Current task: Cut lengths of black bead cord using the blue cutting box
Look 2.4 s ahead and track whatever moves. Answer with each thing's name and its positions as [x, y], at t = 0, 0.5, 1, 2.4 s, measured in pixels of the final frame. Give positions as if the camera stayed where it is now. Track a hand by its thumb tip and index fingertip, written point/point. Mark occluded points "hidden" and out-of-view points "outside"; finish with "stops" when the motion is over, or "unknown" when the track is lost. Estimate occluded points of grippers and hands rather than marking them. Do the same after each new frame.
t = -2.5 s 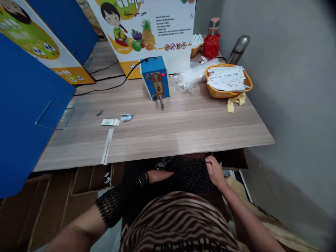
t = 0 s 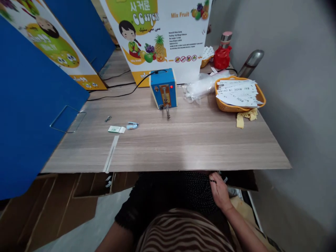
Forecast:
right hand: [211, 179]/[209, 183] [213, 180]/[212, 184] [214, 182]/[211, 184] [256, 189]/[241, 186]

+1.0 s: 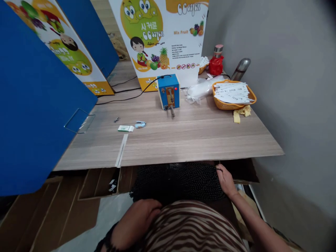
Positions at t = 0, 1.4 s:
left hand: [159, 211]/[164, 213] [153, 183]/[151, 174]
right hand: [218, 169]/[215, 172] [254, 161]/[241, 163]

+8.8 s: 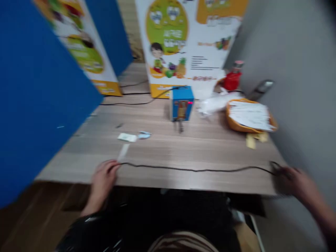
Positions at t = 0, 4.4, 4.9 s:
black bead cord length: [195, 170] [204, 169] [198, 163]

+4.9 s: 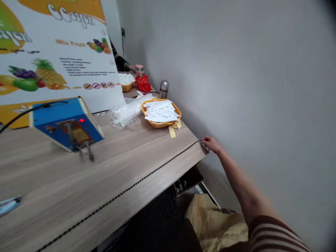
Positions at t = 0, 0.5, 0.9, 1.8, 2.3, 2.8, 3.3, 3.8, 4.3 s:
black bead cord length: [134, 185] [109, 212] [64, 242] [97, 216] [76, 218] [62, 232] [81, 223] [105, 188] [107, 188]
right hand: [202, 142]/[203, 143] [133, 176]/[134, 176] [77, 182]/[75, 187] [100, 154]/[97, 156] outside outside [94, 158]/[95, 160] [90, 156]/[89, 159] [89, 157]/[88, 158]

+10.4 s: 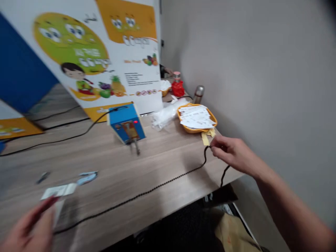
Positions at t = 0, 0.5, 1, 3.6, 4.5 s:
black bead cord length: [152, 190] [137, 199] [145, 193] [132, 201] [145, 187]
right hand: [214, 150]/[214, 153] [139, 170]/[138, 173] [140, 160]/[139, 162] [106, 212]/[105, 214] [139, 150]/[137, 152]

